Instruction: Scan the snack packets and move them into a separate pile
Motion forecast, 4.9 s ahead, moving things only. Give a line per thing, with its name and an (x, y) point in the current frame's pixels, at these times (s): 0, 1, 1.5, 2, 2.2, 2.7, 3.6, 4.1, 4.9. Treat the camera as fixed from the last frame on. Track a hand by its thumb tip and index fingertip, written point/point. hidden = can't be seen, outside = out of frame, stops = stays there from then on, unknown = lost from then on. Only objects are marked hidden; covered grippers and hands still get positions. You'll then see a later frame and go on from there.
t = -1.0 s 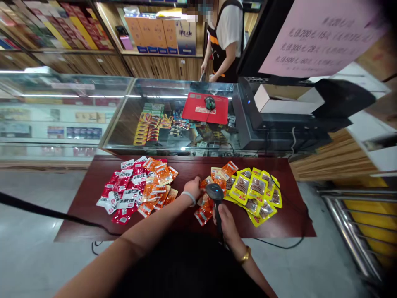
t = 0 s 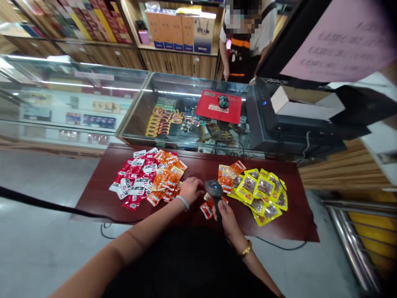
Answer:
black handheld barcode scanner: (215, 195) (202, 198) (213, 196) (224, 199) (218, 198) (207, 193) (229, 194) (209, 189) (234, 195)
orange snack packet: (209, 198) (195, 171) (190, 164) (190, 164) (190, 164) (190, 164) (190, 164) (190, 164) hidden
orange snack packet: (207, 210) (207, 210) (207, 210) (210, 194) (202, 186) (180, 171) hidden hidden hidden
orange snack packet: (226, 183) (226, 183) (226, 183) (226, 183) (226, 183) (226, 183) (217, 177) (201, 179) hidden
right hand: (219, 201)/(216, 208) (207, 203)/(204, 208) (216, 202)/(214, 209) (228, 206)/(223, 210) (222, 204)/(218, 208) (211, 198)/(208, 200) (234, 200)/(229, 207) (214, 195)/(209, 196) (238, 200)/(233, 206)

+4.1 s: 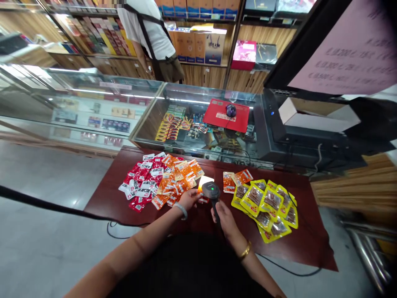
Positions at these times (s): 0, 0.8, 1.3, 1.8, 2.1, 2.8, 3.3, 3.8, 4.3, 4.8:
black handheld barcode scanner: (212, 197) (238, 205) (223, 202) (209, 201) (226, 203) (245, 207) (213, 202) (213, 218) (256, 224) (278, 223)
orange snack packet: (229, 182) (231, 180) (215, 181) (201, 182) hidden hidden hidden hidden hidden hidden
orange snack packet: (244, 177) (244, 177) (244, 177) (244, 177) (244, 177) (234, 176) (204, 176) (201, 185) stops
left hand: (203, 194)/(202, 195) (230, 183)/(226, 171) (209, 176)/(211, 180) (195, 174)/(196, 179) (211, 172)/(210, 167) (231, 181)/(229, 178) (201, 182)/(199, 181) (182, 182)/(176, 175) (235, 199)/(234, 196) (254, 202)/(250, 198)
right hand: (217, 203)/(212, 203) (242, 211)/(237, 216) (227, 208)/(222, 211) (213, 207)/(209, 209) (231, 209)/(226, 215) (250, 214)/(243, 218) (218, 209)/(214, 212) (217, 229)/(214, 224) (263, 235)/(256, 236) (288, 234)/(278, 236)

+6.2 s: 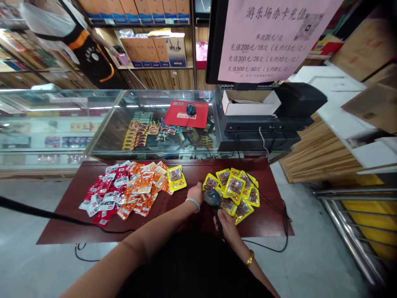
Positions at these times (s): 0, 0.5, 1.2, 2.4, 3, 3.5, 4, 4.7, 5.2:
black handheld barcode scanner: (213, 204) (192, 195) (216, 203) (189, 202) (201, 201) (223, 207) (206, 210) (189, 211) (203, 209)
yellow snack packet: (210, 184) (181, 192) (169, 182) (169, 182) (169, 182) hidden hidden hidden hidden
yellow snack packet: hidden (220, 204) hidden (176, 198) (170, 190) (171, 184) hidden hidden hidden
yellow snack packet: hidden hidden hidden (208, 188) (208, 188) (211, 185) (198, 188) (174, 191) (168, 190)
left hand: (203, 192)/(201, 189) (183, 199)/(179, 195) (208, 196)/(211, 186) (172, 204)/(169, 205) (172, 196)/(164, 187) (209, 182)/(207, 175) (191, 182)/(189, 180) (169, 187)/(167, 187) (165, 188)/(159, 177)
right hand: (218, 209)/(217, 216) (197, 201)/(196, 207) (220, 208)/(218, 214) (193, 206)/(194, 214) (206, 207)/(205, 214) (225, 212)/(223, 219) (210, 215)/(207, 215) (194, 218)/(192, 215) (208, 215)/(204, 213)

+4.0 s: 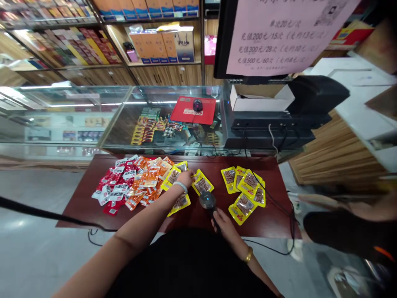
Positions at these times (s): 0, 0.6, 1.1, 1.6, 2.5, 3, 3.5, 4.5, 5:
black handheld barcode scanner: (210, 206) (194, 206) (207, 205) (236, 210) (204, 197) (224, 205) (243, 216) (206, 199) (196, 194)
yellow snack packet: (202, 184) (179, 186) (173, 185) (179, 182) hidden hidden hidden hidden hidden
yellow snack packet: (230, 179) (230, 179) (230, 179) (230, 177) (194, 190) (176, 184) (176, 184) hidden hidden
yellow snack packet: (249, 184) (249, 184) (249, 184) (249, 184) (249, 184) (249, 184) (255, 180) (193, 180) (183, 186)
left hand: (196, 178)/(194, 176) (174, 182)/(172, 181) (170, 183)/(165, 172) (228, 172)/(223, 169) (186, 185)/(186, 183) (208, 175)/(206, 171) (251, 187)/(243, 171) (191, 185)/(190, 186) (181, 191)/(181, 192)
right hand: (214, 212)/(211, 211) (198, 214)/(196, 211) (212, 211)/(208, 209) (240, 217)/(235, 220) (209, 202)/(207, 207) (229, 212)/(224, 214) (250, 225)/(240, 220) (210, 205)/(209, 208) (200, 198)/(200, 205)

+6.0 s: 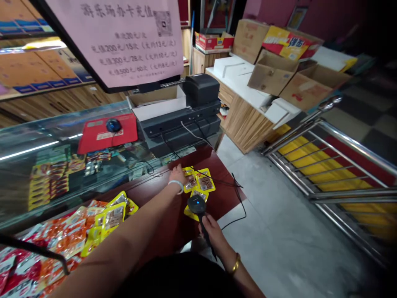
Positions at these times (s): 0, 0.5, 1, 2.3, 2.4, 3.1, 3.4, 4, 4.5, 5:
black handheld barcode scanner: (199, 210) (200, 210) (167, 219) (209, 219) (210, 216) (175, 218) (187, 216) (213, 220) (202, 216) (169, 220)
yellow snack packet: (189, 178) (185, 185) (146, 204) (103, 223) stops
yellow snack packet: (194, 206) (194, 206) (194, 206) (200, 202) (199, 199) (157, 214) (141, 207) (148, 203) (148, 203) hidden
yellow snack packet: (205, 180) (205, 180) (205, 180) (205, 180) (205, 180) (205, 180) (205, 180) (207, 184) (182, 193) (154, 204)
left hand: (190, 178)/(180, 165) (182, 183)/(176, 180) (140, 205)/(133, 204) (196, 205)/(192, 199) (194, 205)/(191, 200) (155, 218)/(149, 216) (149, 208)/(141, 199) (207, 185)/(198, 174) unknown
right hand: (203, 216)/(199, 219) (204, 215)/(200, 216) (170, 223)/(174, 227) (213, 224)/(211, 230) (214, 222)/(212, 226) (180, 222)/(182, 225) (191, 220)/(191, 223) (217, 227)/(213, 226) (206, 222)/(203, 221) (175, 224)/(177, 227)

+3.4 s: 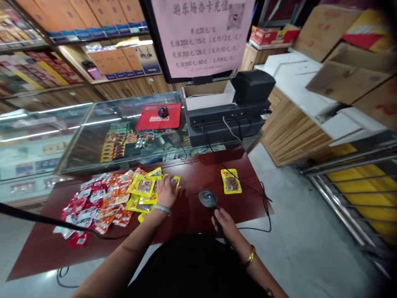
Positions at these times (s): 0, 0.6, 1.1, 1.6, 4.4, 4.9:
black handheld barcode scanner: (210, 205) (234, 219) (224, 211) (195, 203) (176, 239) (165, 226)
yellow snack packet: (231, 181) (232, 183) (207, 184) (181, 185) (175, 174) (175, 174)
left hand: (178, 186)/(173, 177) (232, 184)/(226, 170) unknown
right hand: (215, 210)/(212, 213) (239, 227)/(232, 225) (227, 218)/(223, 217) (200, 207)/(199, 211) (175, 249)/(180, 239) unknown

